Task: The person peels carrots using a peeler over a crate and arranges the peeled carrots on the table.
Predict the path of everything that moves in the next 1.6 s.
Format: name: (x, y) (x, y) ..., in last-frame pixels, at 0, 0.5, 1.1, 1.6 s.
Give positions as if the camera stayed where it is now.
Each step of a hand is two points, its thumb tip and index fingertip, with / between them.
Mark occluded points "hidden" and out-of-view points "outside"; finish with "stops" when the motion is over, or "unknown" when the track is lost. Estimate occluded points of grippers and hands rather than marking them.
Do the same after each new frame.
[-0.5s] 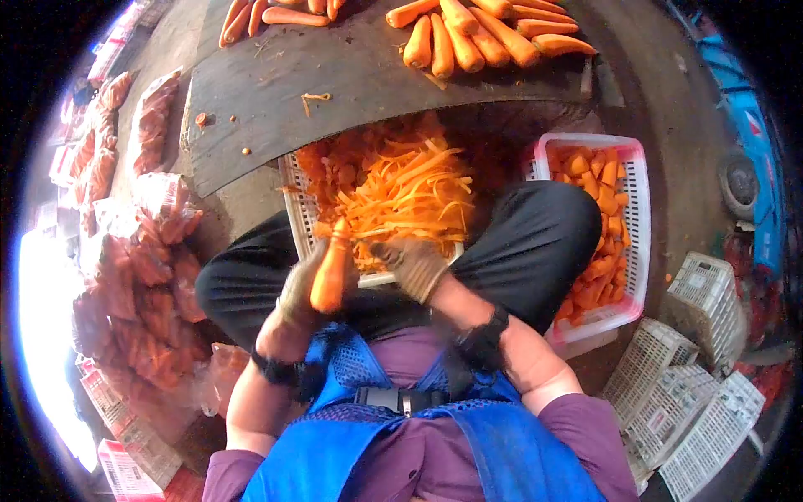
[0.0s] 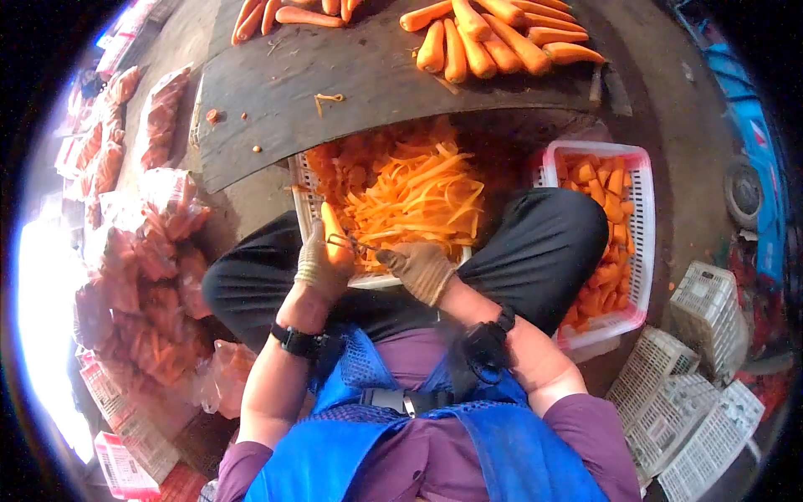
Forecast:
orange carrot: (335, 237) (324, 271) (347, 288) (338, 243)
metal vegetable peeler: (355, 246) (359, 227) (375, 220) (353, 250)
left hand: (317, 219)/(336, 217) (312, 247)/(338, 256) (331, 257)/(355, 268) (323, 224)/(343, 219)
right hand: (379, 256)/(396, 265) (384, 236)/(400, 250) (392, 238)/(405, 236) (376, 259)/(398, 271)

